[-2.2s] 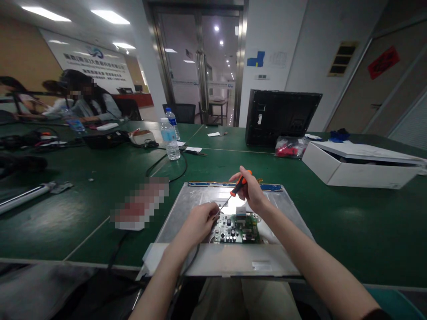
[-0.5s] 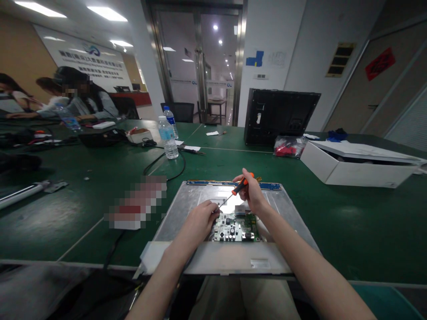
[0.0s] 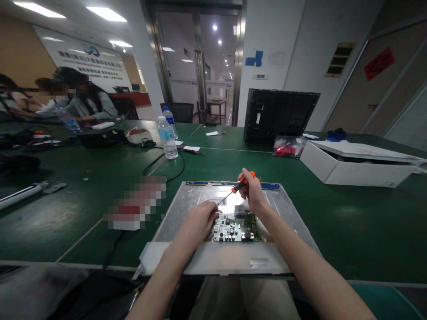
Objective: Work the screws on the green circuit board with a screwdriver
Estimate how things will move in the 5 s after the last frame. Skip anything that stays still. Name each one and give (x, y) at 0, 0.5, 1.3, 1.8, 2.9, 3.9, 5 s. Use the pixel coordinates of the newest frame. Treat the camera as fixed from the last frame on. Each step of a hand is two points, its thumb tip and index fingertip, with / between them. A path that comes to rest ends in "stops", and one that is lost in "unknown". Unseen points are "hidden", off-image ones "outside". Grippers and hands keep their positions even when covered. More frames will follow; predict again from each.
orange and black screwdriver: (238, 187) (238, 175) (226, 185) (223, 188) stops
right hand: (242, 169)/(240, 180) (234, 177)/(237, 174) (223, 189)/(227, 166) (220, 191)/(222, 169) (219, 190)/(219, 169) stops

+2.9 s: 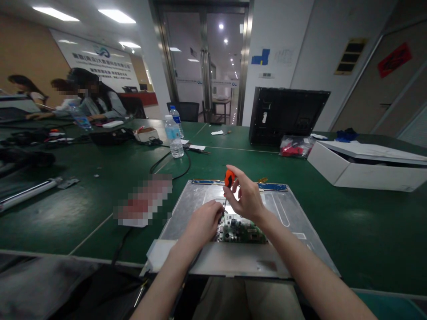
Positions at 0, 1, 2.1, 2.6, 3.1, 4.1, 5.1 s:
right hand: (225, 189)/(226, 168) (224, 188)/(225, 170) (224, 189)/(225, 170) (222, 190)/(226, 172) (223, 190)/(224, 172) (223, 188)/(227, 173) (212, 181)/(227, 186)

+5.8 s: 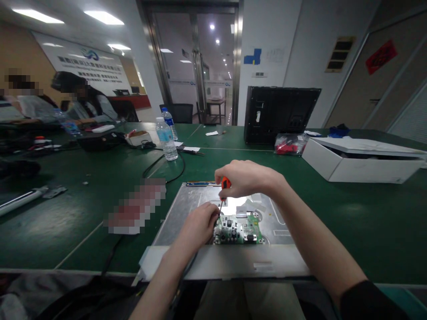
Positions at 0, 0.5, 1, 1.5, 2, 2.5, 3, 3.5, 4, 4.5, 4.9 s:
right hand: (219, 196)/(219, 187) (210, 197)/(218, 187) (211, 193)/(217, 187) (217, 190)/(217, 185) (220, 191)/(213, 186) (211, 191)/(214, 188) (220, 194)/(212, 188) (211, 190)/(218, 184) stops

